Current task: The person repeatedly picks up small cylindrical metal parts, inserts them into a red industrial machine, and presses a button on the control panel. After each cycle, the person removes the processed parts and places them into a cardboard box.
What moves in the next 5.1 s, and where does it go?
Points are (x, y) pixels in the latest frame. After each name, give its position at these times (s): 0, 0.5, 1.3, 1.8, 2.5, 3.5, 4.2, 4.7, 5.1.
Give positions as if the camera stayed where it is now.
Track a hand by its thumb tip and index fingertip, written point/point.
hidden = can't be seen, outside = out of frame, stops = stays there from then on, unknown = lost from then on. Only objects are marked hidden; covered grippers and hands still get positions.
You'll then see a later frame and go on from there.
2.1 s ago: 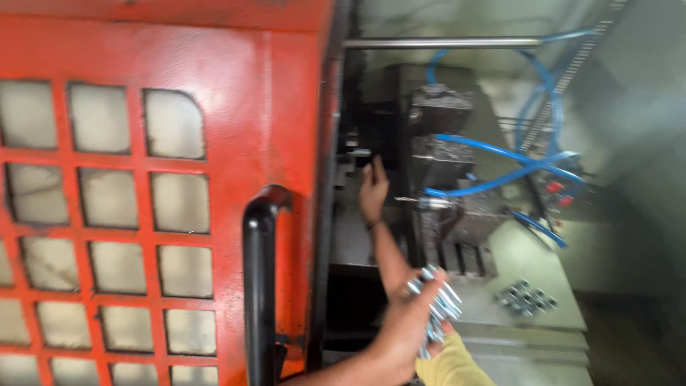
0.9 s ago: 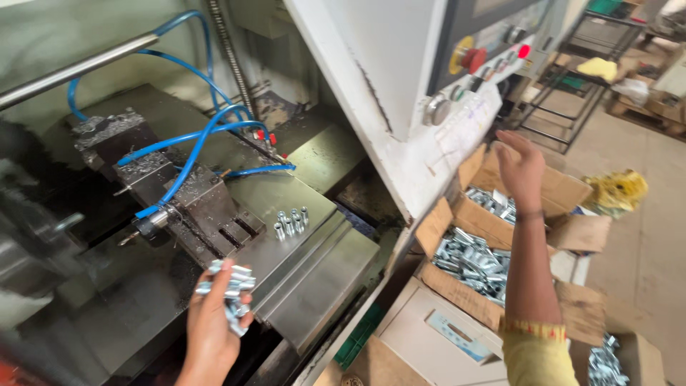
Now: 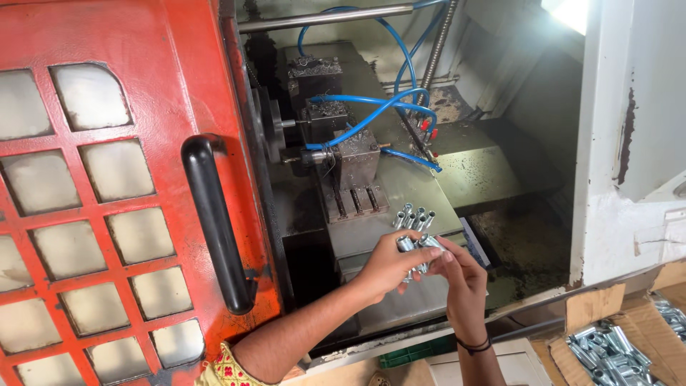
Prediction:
handful of silver metal sleeves: (418, 251) (406, 252) (420, 269) (400, 249) (398, 243) (378, 183) (382, 182) (391, 186) (394, 187)
silver metal sleeve: (434, 244) (456, 261) (473, 276) (467, 274) (458, 273) (300, 100) (293, 108) stops
left hand: (434, 250)/(432, 247) (420, 245)/(426, 238) (438, 262)/(435, 260) (413, 230)/(413, 233) (412, 226)/(411, 229) (383, 167)/(383, 174) (386, 168)/(387, 176) (392, 172)/(393, 179) (395, 177)/(396, 183)
right hand: (448, 254)/(437, 240) (466, 271)/(452, 260) (476, 289)/(460, 273) (474, 287)/(457, 274) (466, 285)/(454, 273) (303, 93)/(304, 90) (299, 101)/(295, 96) stops

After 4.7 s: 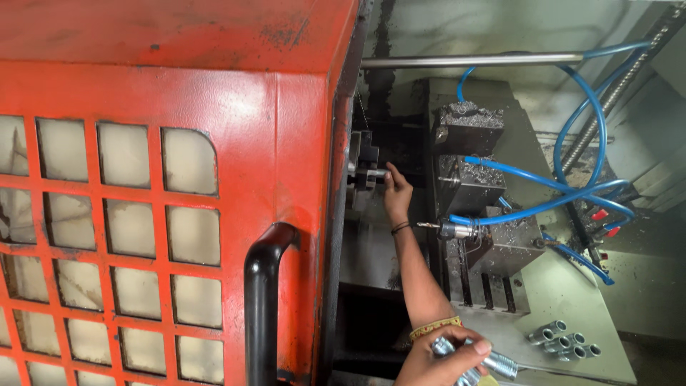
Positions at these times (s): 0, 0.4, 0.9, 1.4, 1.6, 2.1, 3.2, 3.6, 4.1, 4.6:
handful of silver metal sleeves: (474, 361) (478, 360) (440, 385) outside outside outside outside outside outside outside
silver metal sleeve: (378, 173) (378, 173) (375, 195) stops
left hand: (482, 344)/(481, 347) (484, 349)/(483, 351) (450, 359)/(451, 353) outside outside outside outside outside outside outside
right hand: (386, 168)/(388, 158) (385, 169)/(387, 159) (391, 267)/(392, 244) outside outside outside outside outside outside outside

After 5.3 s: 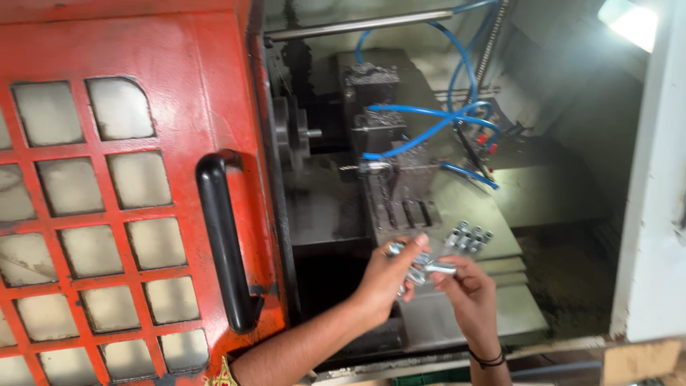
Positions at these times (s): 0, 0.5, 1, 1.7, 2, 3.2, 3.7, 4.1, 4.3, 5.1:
handful of silver metal sleeves: (412, 265) (389, 224) (385, 216) (387, 219) (390, 219) (385, 272) (385, 278) (422, 306) (421, 313) (418, 288)
silver metal sleeve: (314, 133) (314, 133) (313, 117) hidden hidden outside hidden hidden hidden hidden
silver metal sleeve: (441, 268) (335, 189) (328, 114) (312, 124) (311, 123) (308, 131) stops
left hand: (420, 239)/(424, 256) (400, 209)/(403, 212) (397, 197)/(398, 203) (399, 199)/(400, 207) (405, 206)/(405, 212) (394, 249)/(399, 253) (399, 256)/(399, 261) (443, 302)/(435, 305) (446, 316)/(439, 310) (432, 291)/(430, 281)
right hand: (443, 279)/(443, 261) (334, 188)/(337, 181) (331, 109)/(330, 107) (317, 115)/(313, 115) (317, 114)/(314, 112) outside outside (576, 363)/(548, 321) (430, 324)/(428, 298) (486, 344)/(481, 332)

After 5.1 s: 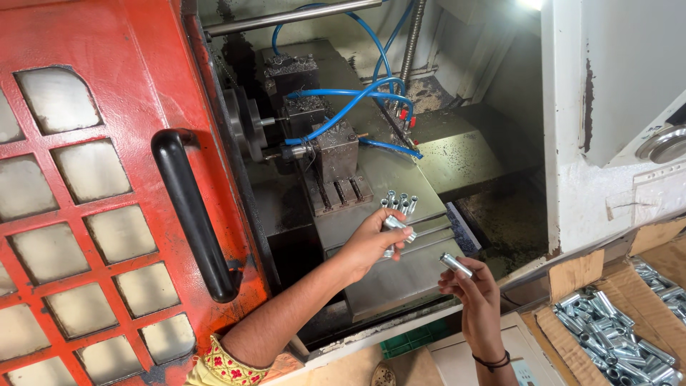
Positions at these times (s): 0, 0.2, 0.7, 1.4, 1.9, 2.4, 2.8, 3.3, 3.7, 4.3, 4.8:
handful of silver metal sleeves: (397, 231) (400, 226) (400, 225) (397, 211) (393, 185) (379, 166) (372, 162) (373, 162) (382, 174) (383, 174) (374, 174)
silver metal sleeve: (457, 266) (454, 266) (456, 268) (440, 251) (419, 200) (322, 190) (287, 117) (275, 95) (266, 99) (270, 98) (290, 117)
left hand: (409, 230)/(406, 223) (409, 221)/(407, 227) (410, 223)/(395, 217) (398, 204)/(408, 214) (406, 180)/(408, 185) (390, 161)/(392, 160) (381, 155)/(384, 155) (378, 155)/(382, 155) (385, 171)/(387, 168) (388, 169)/(392, 169) (383, 170)/(384, 169)
right hand: (462, 270)/(457, 262) (460, 270)/(454, 261) (462, 273)/(456, 265) (450, 253)/(440, 244) (429, 198)/(420, 192) (320, 193)/(320, 186) (289, 116)/(290, 112) (285, 95)/(283, 91) (274, 95)/(269, 95) (271, 96)/(271, 87) (273, 113)/(277, 102)

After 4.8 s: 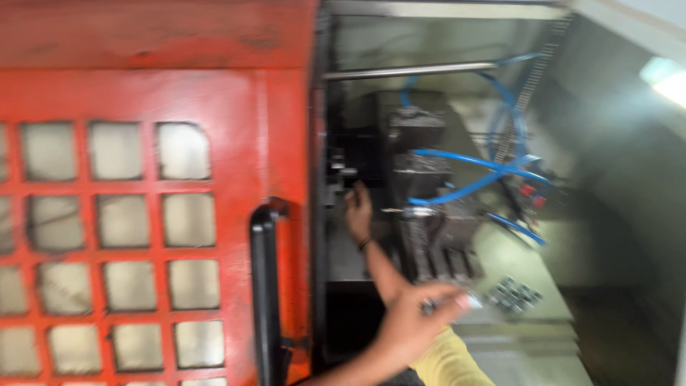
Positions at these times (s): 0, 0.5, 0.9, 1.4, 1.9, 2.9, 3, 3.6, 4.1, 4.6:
handful of silver metal sleeves: (450, 305) (447, 344) (453, 361) outside outside outside outside outside outside outside
left hand: (464, 307)/(463, 300) (460, 347)/(462, 338) (468, 366)/(467, 357) outside outside outside outside outside outside outside
right hand: (347, 183)/(353, 172) outside outside outside outside outside outside outside outside outside

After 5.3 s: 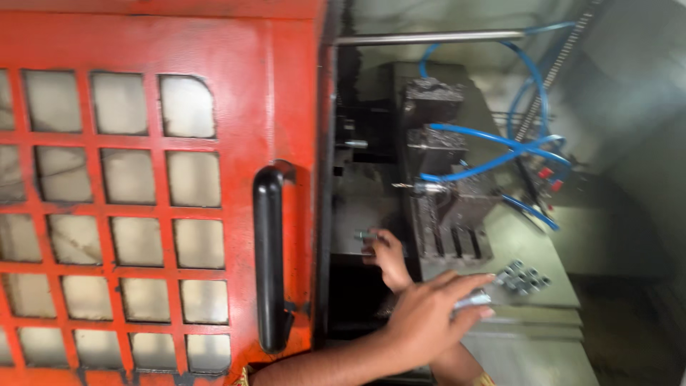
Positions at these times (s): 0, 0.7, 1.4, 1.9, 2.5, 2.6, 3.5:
handful of silver metal sleeves: (472, 300) (487, 320) (496, 338) (499, 339) (503, 340) (503, 340) (353, 286)
silver metal sleeve: (357, 144) (376, 150) hidden hidden hidden hidden hidden
silver metal sleeve: (366, 236) (386, 141) (357, 152) (356, 153) (355, 151) (354, 149) (276, 128)
left hand: (488, 316)/(488, 280) (481, 318)/(492, 303) (493, 335)/(497, 324) (490, 334)/(492, 333) (490, 339)/(487, 343) (491, 340)/(506, 326) (350, 296)/(363, 277)
right hand: (373, 239)/(371, 230) (389, 146)/(386, 142) (367, 149)/(363, 145) (362, 153)/(363, 144) (363, 151)/(366, 139) (359, 149)/(366, 135) outside

